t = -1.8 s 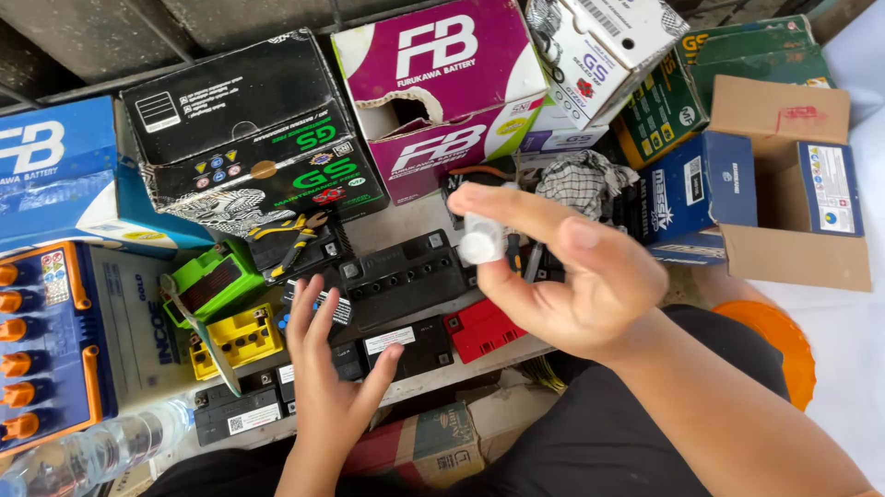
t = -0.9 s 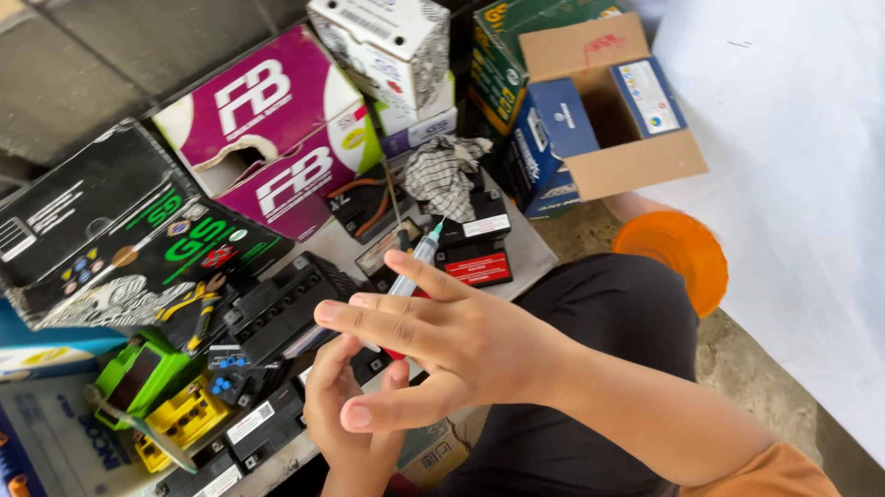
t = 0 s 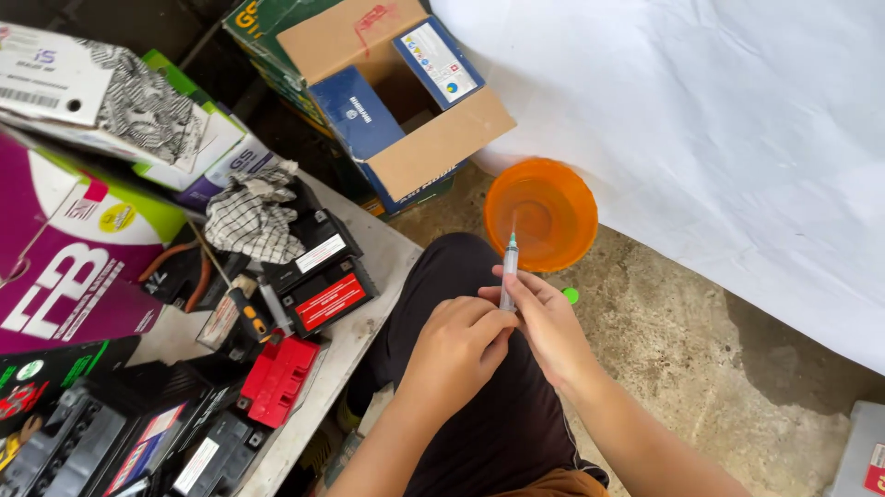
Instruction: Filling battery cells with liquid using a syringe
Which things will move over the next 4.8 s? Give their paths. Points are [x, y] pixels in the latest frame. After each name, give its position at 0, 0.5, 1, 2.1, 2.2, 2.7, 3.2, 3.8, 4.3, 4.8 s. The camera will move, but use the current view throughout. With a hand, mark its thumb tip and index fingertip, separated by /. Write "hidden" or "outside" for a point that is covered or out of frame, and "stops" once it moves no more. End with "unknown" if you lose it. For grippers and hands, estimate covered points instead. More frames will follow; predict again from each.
clear plastic syringe with green needle hub: [509, 280] [534, 213] [532, 204] [532, 202] [533, 201] [533, 202] [534, 201] [550, 209] [557, 211] [550, 202]
left hand: [504, 335]/[514, 325] [528, 260]/[527, 255] [532, 247]/[531, 241] [527, 243]/[531, 235] [527, 243]/[532, 233] [528, 247]/[532, 236] [530, 236]/[532, 229] [554, 229]/[544, 201] [557, 234]/[551, 208] [553, 217]/[547, 195]
right hand: [514, 281]/[494, 274] [528, 216]/[520, 224] [533, 208]/[528, 219] [531, 192]/[524, 211] [532, 190]/[526, 209] [535, 192]/[526, 206] [539, 190]/[527, 203] [553, 185]/[554, 197] [573, 197]/[569, 209] [560, 209]/[560, 199]

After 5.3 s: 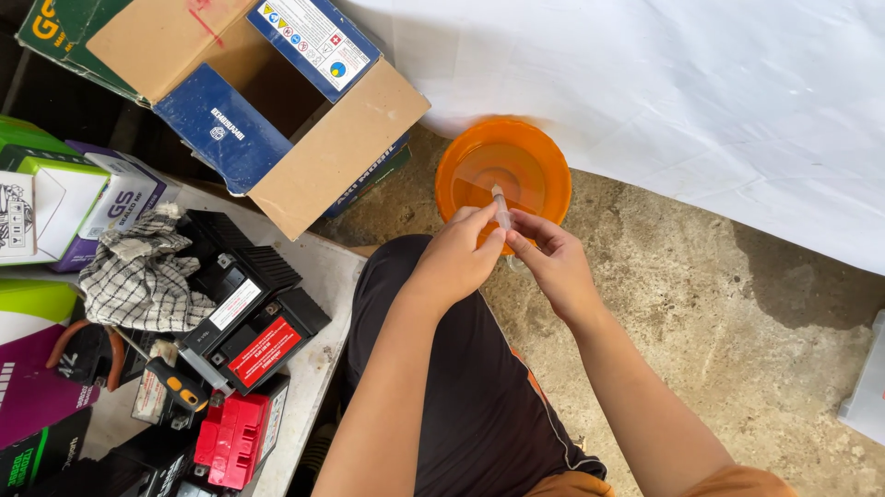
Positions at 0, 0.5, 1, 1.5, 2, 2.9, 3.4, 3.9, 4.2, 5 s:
left hand: [498, 235]/[492, 207] [494, 235]/[494, 217] [493, 234]/[494, 219] [497, 229]/[498, 216] [499, 223]/[486, 210] [488, 219]/[475, 214] [485, 238]/[480, 200] [488, 237]/[485, 197] [484, 237]/[488, 204] [482, 231]/[486, 208]
right hand: [506, 236]/[512, 212] [501, 237]/[510, 217] [502, 237]/[511, 220] [502, 230]/[513, 218] [495, 227]/[505, 218] [483, 205]/[511, 211] [489, 197]/[512, 207] [495, 198]/[515, 205] [497, 195]/[517, 202] [501, 193]/[522, 199]

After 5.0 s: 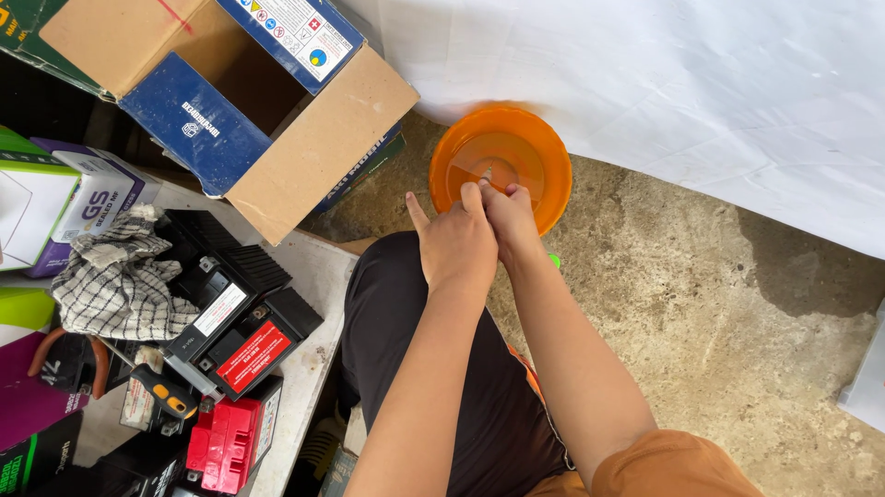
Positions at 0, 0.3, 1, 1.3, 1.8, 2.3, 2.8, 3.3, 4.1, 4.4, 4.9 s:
left hand: [464, 221]/[466, 197] [467, 218]/[466, 197] [468, 219]/[465, 203] [470, 217]/[465, 203] [469, 216]/[467, 205] [470, 219]/[462, 202] [470, 221]/[465, 206] [472, 222]/[469, 209] stops
right hand: [481, 181]/[503, 187] [486, 178]/[508, 186] [482, 174]/[505, 184] [485, 175]/[507, 185] [486, 174]/[508, 185] [489, 173]/[511, 184] [492, 171]/[515, 183] stops

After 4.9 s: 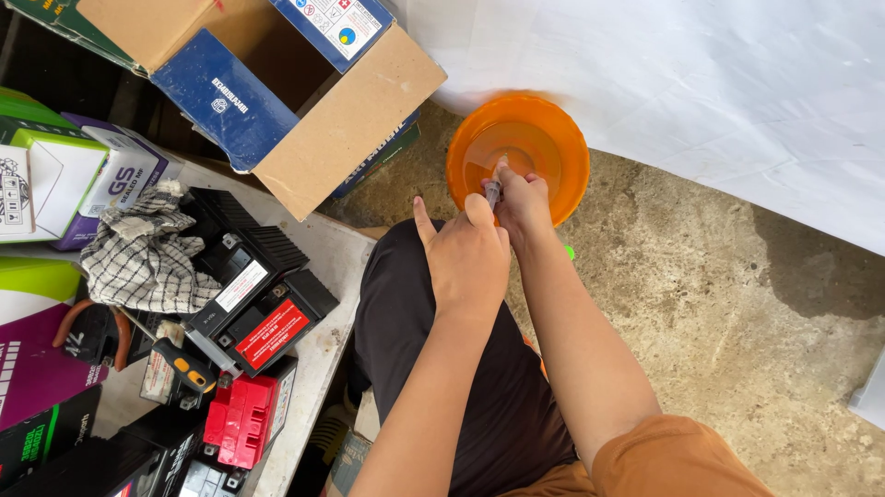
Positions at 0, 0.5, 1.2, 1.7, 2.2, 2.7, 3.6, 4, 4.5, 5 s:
clear plastic syringe with green needle hub: [492, 192] [492, 192] [494, 195] [499, 208] [437, 280] outside outside outside outside outside
left hand: [479, 225]/[478, 212] [477, 228]/[480, 219] [480, 229]/[481, 221] [471, 253]/[478, 244] [395, 350]/[387, 333] outside outside outside outside outside
right hand: [507, 162]/[529, 173] [508, 161]/[529, 173] [510, 164]/[531, 176] [527, 168]/[535, 181] [469, 273]/[473, 236] [328, 435]/[297, 449] outside outside outside outside

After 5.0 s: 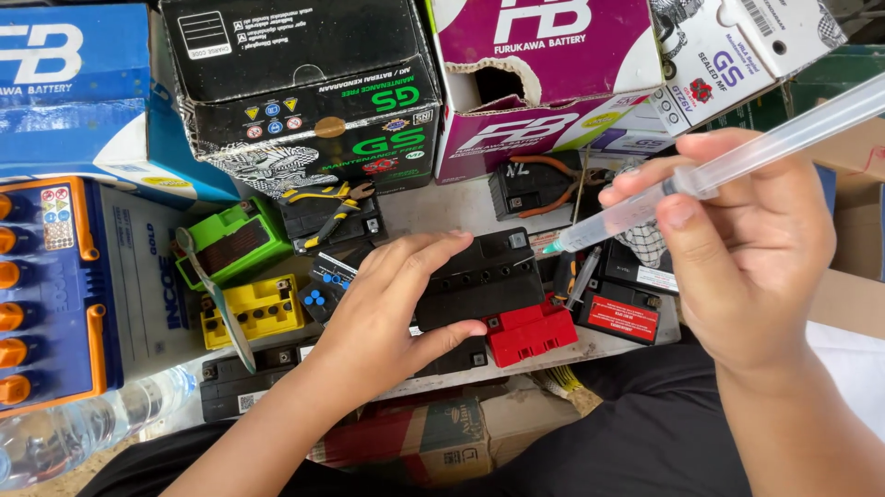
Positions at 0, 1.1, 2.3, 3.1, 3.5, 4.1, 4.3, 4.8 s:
clear plastic syringe with green needle hub: [689, 182] [634, 233] [643, 252] [639, 259] [640, 258] [637, 244] [636, 248] [633, 256]
left hand: [479, 333]/[464, 240] [480, 341]/[465, 250] [480, 342]/[467, 254] stops
right hand: [665, 202]/[692, 142] [581, 255]/[820, 140] [597, 275]/[795, 195] [590, 267]/[619, 244] [589, 269]/[620, 247] [587, 252]/[618, 227] [595, 261]/[621, 240] [589, 268]/[622, 243]

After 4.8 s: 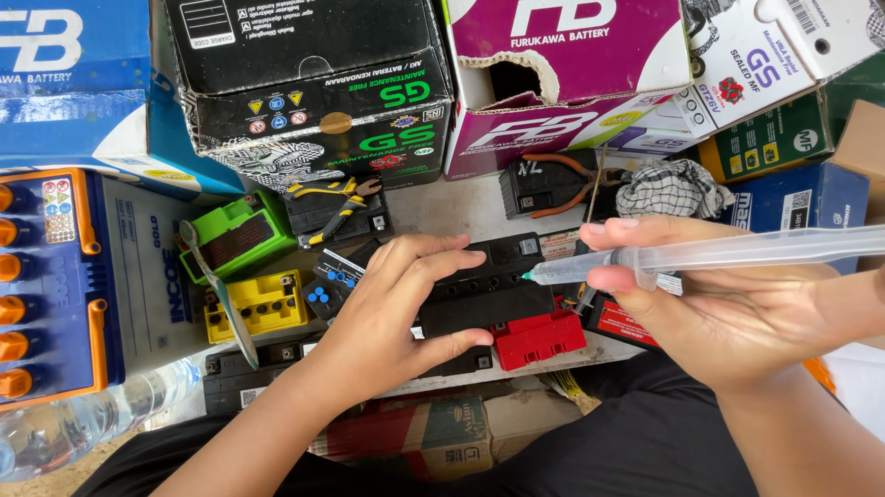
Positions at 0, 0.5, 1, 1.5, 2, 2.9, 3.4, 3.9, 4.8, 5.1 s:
right hand: [605, 273]/[642, 247] [602, 268]/[653, 237] [606, 273]/[655, 236] [611, 271]/[686, 210] [614, 265]/[850, 203] [612, 282]/[825, 221] [612, 276]/[837, 215] [617, 278]/[834, 208] [615, 276]/[757, 188] [619, 281]/[787, 216]

